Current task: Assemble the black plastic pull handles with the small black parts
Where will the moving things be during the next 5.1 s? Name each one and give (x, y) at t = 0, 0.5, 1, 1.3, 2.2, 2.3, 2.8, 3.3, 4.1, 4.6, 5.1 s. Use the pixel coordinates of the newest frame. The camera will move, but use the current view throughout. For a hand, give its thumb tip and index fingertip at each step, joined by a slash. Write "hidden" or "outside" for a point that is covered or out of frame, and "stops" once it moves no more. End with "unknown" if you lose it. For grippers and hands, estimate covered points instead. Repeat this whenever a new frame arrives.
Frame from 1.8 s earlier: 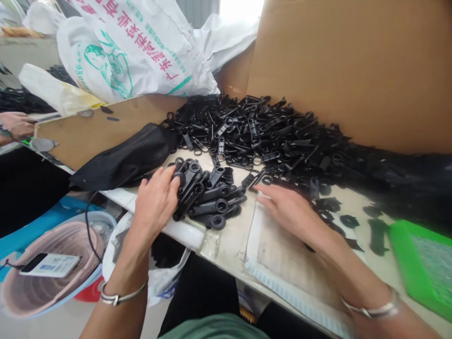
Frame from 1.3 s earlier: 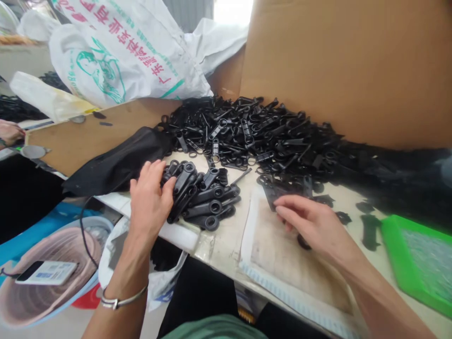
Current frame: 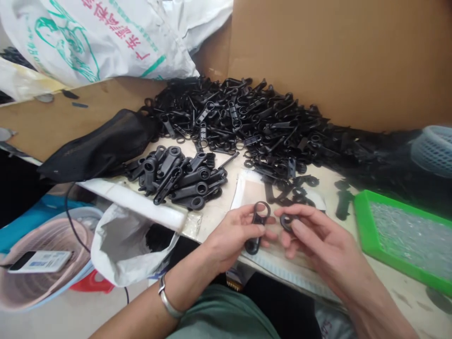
black plastic pull handle: (256, 229) (248, 218) (246, 226) (249, 229) (263, 234) (251, 219) (138, 159) hidden hidden hidden hidden
small black ring insert: (287, 222) (287, 239) (264, 217) (252, 212) (262, 226) (247, 211) hidden hidden hidden hidden hidden
black plastic pull handle: (227, 161) (227, 161) (227, 161) (227, 161) (227, 161) (227, 161) (224, 165) (257, 160) (274, 218) (283, 230) (274, 230)
left hand: (277, 231)/(272, 214) (268, 229)/(260, 200) (259, 212)/(273, 211) (256, 214)/(273, 205) (266, 239)/(277, 216) (255, 226)/(263, 203) (146, 170)/(152, 160) (147, 165)/(152, 152) (295, 208)/(289, 212) (307, 236)/(294, 217) (288, 222)/(287, 217)
right hand: (293, 226)/(282, 216) (290, 248)/(281, 231) (276, 226)/(274, 210) (267, 220)/(261, 208) unknown

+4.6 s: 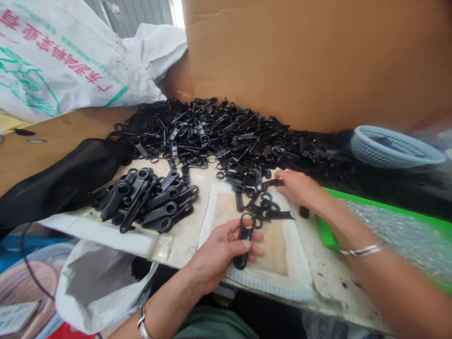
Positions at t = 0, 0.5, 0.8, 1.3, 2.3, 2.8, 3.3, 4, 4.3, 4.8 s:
black plastic pull handle: (244, 241) (234, 243) (230, 253) (232, 241) (228, 242) (195, 228) (113, 183) hidden hidden hidden
small black ring insert: hidden (266, 245) (267, 244) (247, 237) (240, 241) (203, 224) hidden hidden hidden hidden
black plastic pull handle: hidden hidden hidden hidden hidden hidden hidden (176, 167) (97, 188) (115, 187)
left hand: (259, 244)/(254, 226) (244, 233)/(248, 227) (242, 252)/(247, 241) (254, 255)/(248, 232) (242, 252)/(253, 241) (190, 233)/(203, 219) (124, 193)/(128, 177) (108, 196)/(110, 184) (94, 178)/(87, 164) (108, 190)/(125, 179)
right hand: (277, 187)/(273, 184) (266, 241)/(257, 237) (269, 250)/(262, 238) (247, 243)/(247, 231) unknown

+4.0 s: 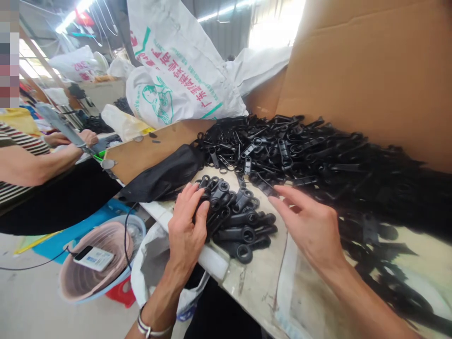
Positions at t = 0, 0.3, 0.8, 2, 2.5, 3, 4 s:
black plastic pull handle: (267, 188) (200, 193) (199, 190) hidden hidden hidden hidden
black plastic pull handle: hidden hidden (250, 172) (345, 322) (339, 324) (344, 328) (270, 235)
small black ring insert: hidden hidden hidden (393, 281) (441, 309) (350, 301) hidden
left hand: (204, 202)/(204, 189) (204, 185)/(193, 168) (194, 192)/(207, 184) outside/(368, 301) outside/(366, 305) outside/(392, 311) (270, 255)/(275, 224)
right hand: (271, 199)/(270, 190) (223, 210)/(214, 200) (252, 183)/(252, 186) (407, 292)/(389, 280) (446, 326)/(416, 293) (369, 324)/(350, 293) (403, 303)/(379, 282)

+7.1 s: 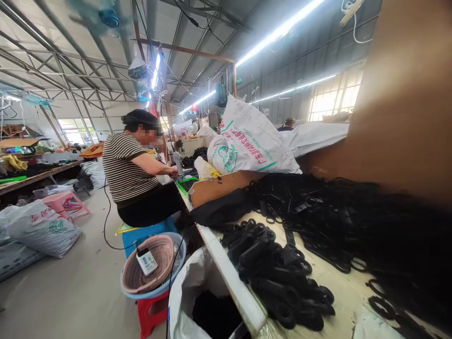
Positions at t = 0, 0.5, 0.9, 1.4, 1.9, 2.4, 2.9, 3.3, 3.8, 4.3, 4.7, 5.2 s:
black plastic pull handle: hidden outside outside outside outside (276, 244) hidden hidden hidden hidden hidden hidden
black plastic pull handle: hidden hidden hidden hidden hidden hidden (450, 308) outside outside outside outside outside

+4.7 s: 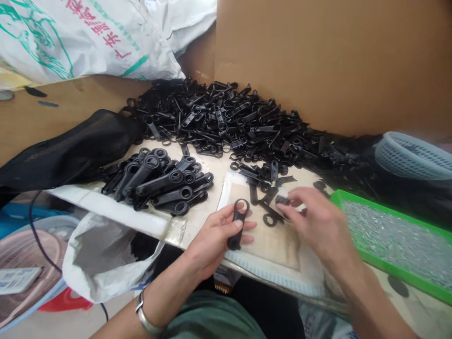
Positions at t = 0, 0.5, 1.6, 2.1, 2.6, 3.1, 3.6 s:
black plastic pull handle: (237, 224) (222, 224) (239, 225) (225, 226) (122, 168) hidden hidden
small black ring insert: (282, 201) hidden (249, 223) (231, 222) hidden hidden hidden
left hand: (247, 221)/(248, 209) (235, 227)/(233, 209) (247, 234)/(256, 220) (222, 238)/(238, 214) (118, 160)/(121, 152) (113, 161)/(106, 144) (256, 213)/(264, 203)

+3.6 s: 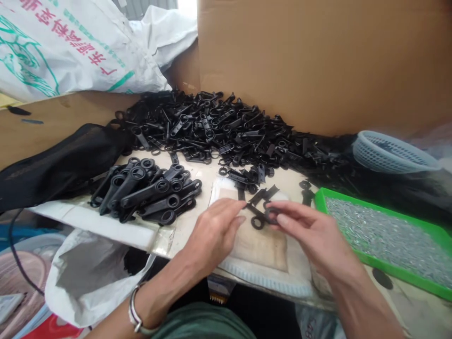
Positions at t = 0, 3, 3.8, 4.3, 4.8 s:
black plastic pull handle: hidden (237, 229) (201, 211) hidden hidden
small black ring insert: (271, 216) (247, 212) hidden hidden hidden
black plastic pull handle: hidden hidden (216, 178) (224, 174) (252, 233)
left hand: (241, 217)/(249, 207) (249, 249)/(255, 212) (195, 217)/(205, 200) (167, 183)/(176, 170) (225, 234)/(247, 224)
right hand: (274, 216)/(269, 206) (251, 223)/(248, 213) (221, 201)/(220, 201) (233, 175)/(230, 176) (252, 222)/(250, 238)

